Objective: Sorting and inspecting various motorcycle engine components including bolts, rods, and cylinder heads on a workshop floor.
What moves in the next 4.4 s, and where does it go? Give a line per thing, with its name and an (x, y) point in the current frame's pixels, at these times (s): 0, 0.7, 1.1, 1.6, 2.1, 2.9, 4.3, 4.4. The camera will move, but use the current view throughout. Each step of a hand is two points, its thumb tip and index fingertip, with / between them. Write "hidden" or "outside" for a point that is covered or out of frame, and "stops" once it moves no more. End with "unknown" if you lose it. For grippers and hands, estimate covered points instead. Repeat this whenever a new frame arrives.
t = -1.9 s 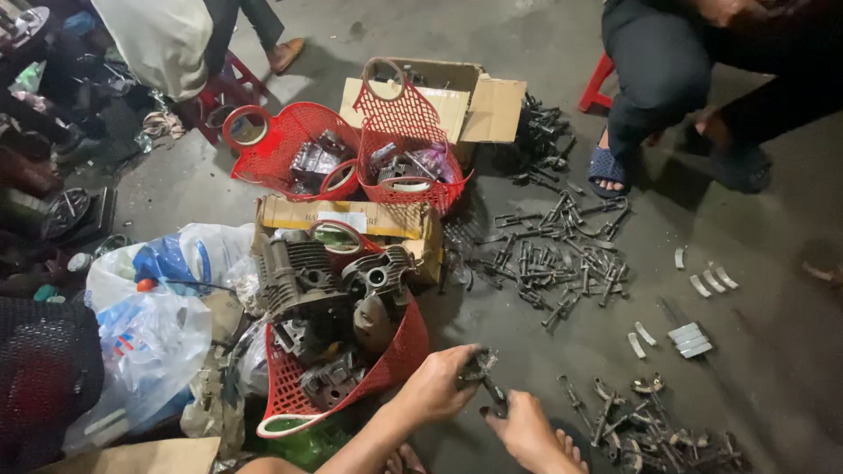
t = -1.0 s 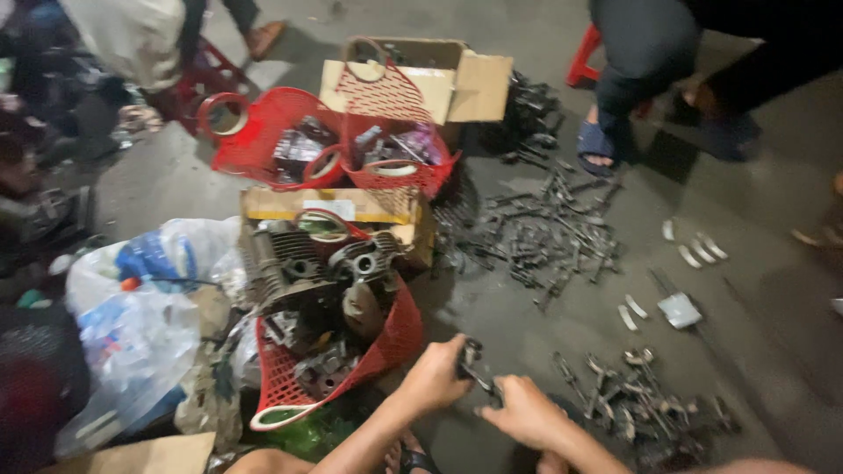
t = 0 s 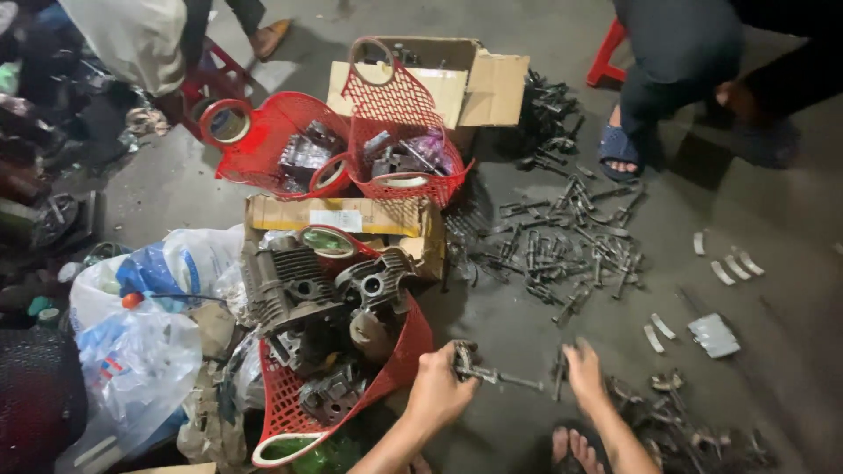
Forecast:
curved clutch shoe with bolt clamp: (479, 371) (481, 396) (485, 406) (482, 392) (483, 388) (480, 387) (469, 374) (472, 381)
small dark wrench: (558, 374) (542, 404) (537, 415) (540, 406) (545, 400) (543, 389) (537, 380) (535, 386)
left hand: (475, 373)/(472, 348) (486, 412)/(492, 401) (490, 426)/(506, 417) (483, 409)/(490, 383) (483, 406)/(494, 368) (487, 404)/(485, 362) (468, 395)/(473, 363) (471, 401)/(477, 372)
right hand: (567, 343)/(574, 344) (520, 407)/(537, 381) (517, 416)/(531, 393) (528, 385)/(537, 390) (535, 376)/(537, 381) (533, 371)/(538, 373) (501, 390)/(517, 357) (497, 400)/(518, 369)

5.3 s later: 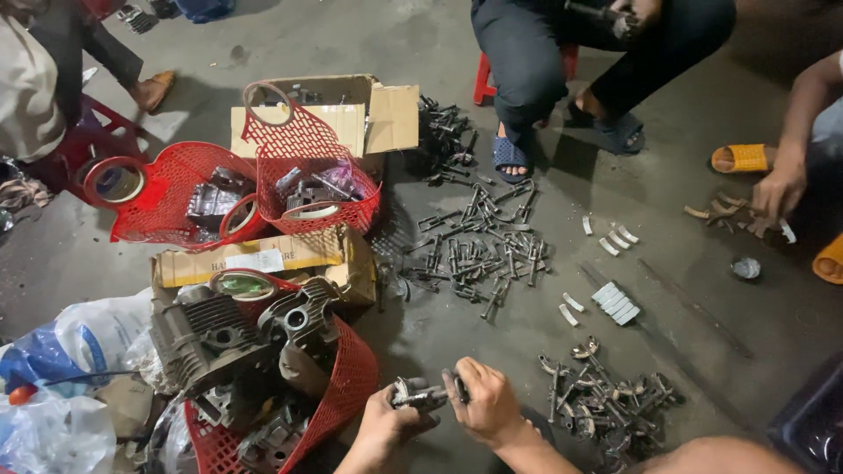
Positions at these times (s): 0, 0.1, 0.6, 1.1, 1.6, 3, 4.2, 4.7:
small dark wrench: (460, 388) (460, 386) (462, 398) (466, 389) (479, 380) (454, 380) (464, 400) (475, 394)
left hand: (418, 414)/(423, 385) (417, 411)/(418, 379) (425, 425)/(430, 393) (417, 416)/(416, 383) (417, 400)/(415, 366) (407, 413)/(418, 387) (427, 428)/(444, 404) (427, 412)/(429, 382)
right hand: (446, 376)/(462, 378) (448, 375)/(461, 380) (445, 382)/(463, 386) (453, 376)/(462, 381) (467, 362)/(469, 363) (434, 412)/(438, 353) (449, 392)/(465, 378) (463, 377)/(473, 382)

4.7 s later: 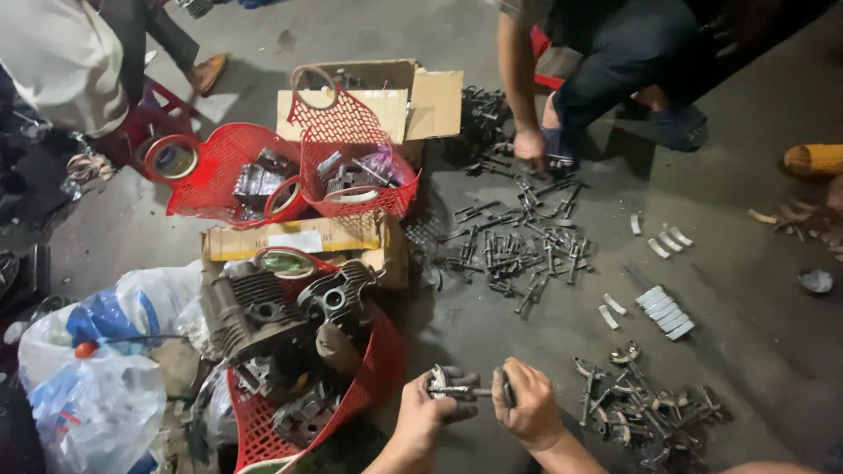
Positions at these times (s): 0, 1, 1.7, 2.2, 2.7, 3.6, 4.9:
curved clutch shoe with bolt clamp: (452, 390) (446, 377) (442, 386) (514, 348) (622, 376) hidden hidden
small dark wrench: (507, 391) (507, 385) (508, 384) (556, 339) hidden hidden hidden
curved clutch shoe with bolt clamp: hidden hidden hidden hidden hidden (619, 369) (520, 333)
left hand: (456, 404)/(460, 374) (451, 392)/(454, 358) (430, 422)/(446, 347) (438, 367)/(432, 344) unknown
right hand: (495, 372)/(506, 379) (500, 368)/(505, 373) (486, 393)/(491, 386) (540, 354)/(554, 352) (634, 389)/(655, 412) (616, 375)/(631, 385) (549, 343)/(545, 342)

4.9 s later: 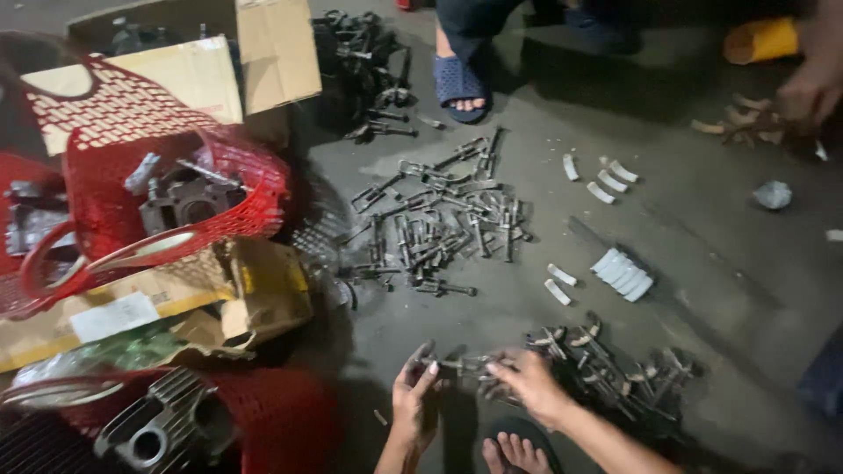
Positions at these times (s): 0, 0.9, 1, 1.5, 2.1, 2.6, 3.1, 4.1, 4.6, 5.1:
curved clutch shoe with bolt clamp: (454, 365) (412, 367) (412, 367) (411, 366) (411, 364) (412, 366) (417, 364) (423, 359) stops
white curved lining strip: hidden (638, 291) (638, 291) (638, 291) (652, 305) (446, 373) (439, 366) (439, 358) (439, 360) hidden
white curved lining strip: (557, 292) (557, 292) (557, 292) (557, 292) (557, 292) (557, 292) (557, 292) (557, 292) (557, 292) (456, 367)
U-shaped bolt clamp: (498, 375) (516, 399) stops
left hand: (432, 363)/(434, 351) (396, 357)/(394, 362) (394, 357)/(393, 359) (393, 357)/(391, 361) (396, 360)/(394, 358) (407, 365)/(405, 360) (415, 368)/(411, 361) stops
right hand: (492, 368)/(488, 363) (594, 322)/(603, 311) (608, 304)/(619, 291) (661, 294)/(666, 274) (684, 334)/(677, 308) (472, 387)/(474, 376) (468, 386)/(462, 366) (511, 333)/(520, 321) (562, 310)/(583, 300) (471, 369)/(473, 375)

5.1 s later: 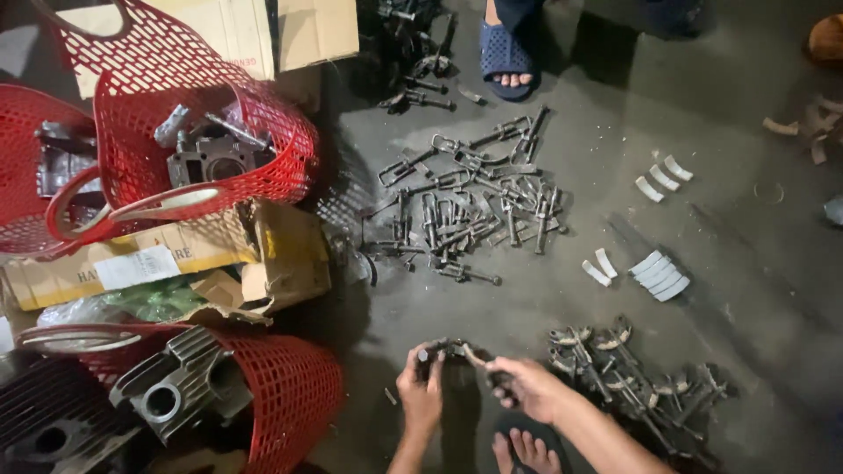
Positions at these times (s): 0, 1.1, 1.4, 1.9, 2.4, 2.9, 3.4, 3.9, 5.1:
curved gray metal strip: hidden hidden hidden hidden hidden (497, 336) (469, 350) (462, 353) (462, 354)
right hand: (493, 363)/(495, 370) (478, 352)/(479, 362) (482, 357)/(491, 364) (518, 272)/(518, 254) (499, 276)/(492, 264) (514, 355)/(514, 334) (495, 372)/(479, 344) (485, 369)/(474, 347) (482, 376)/(471, 348)

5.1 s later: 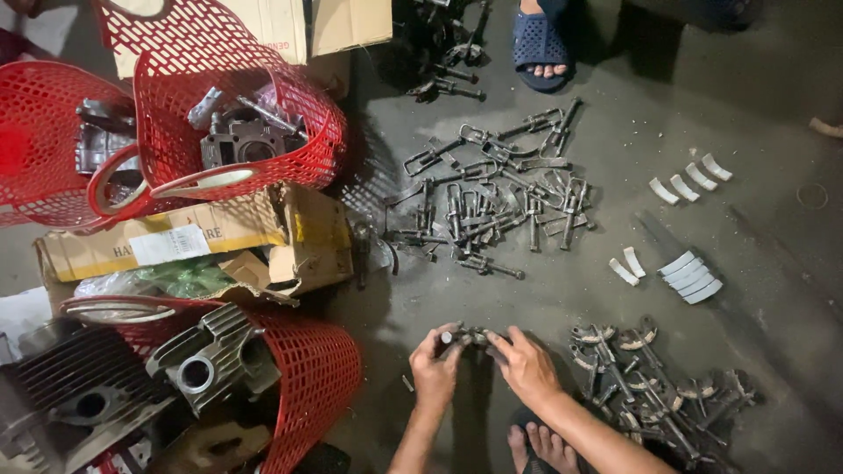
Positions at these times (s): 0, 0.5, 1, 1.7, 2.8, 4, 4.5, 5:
curved clutch shoe with bolt clamp: (466, 336) (465, 331) (456, 334) (476, 341) outside outside outside outside
curved gray metal strip: (479, 337) (477, 335) (478, 334) (480, 334) outside outside outside outside
U-shaped bolt clamp: hidden hidden hidden (503, 356) outside outside outside outside
left hand: (462, 339)/(456, 326) (461, 335)/(456, 318) (461, 352)/(445, 306) (489, 347)/(475, 339) outside outside outside outside
right hand: (498, 360)/(488, 332) (488, 355)/(484, 333) (473, 347)/(467, 316) (503, 367)/(505, 344) outside outside outside outside

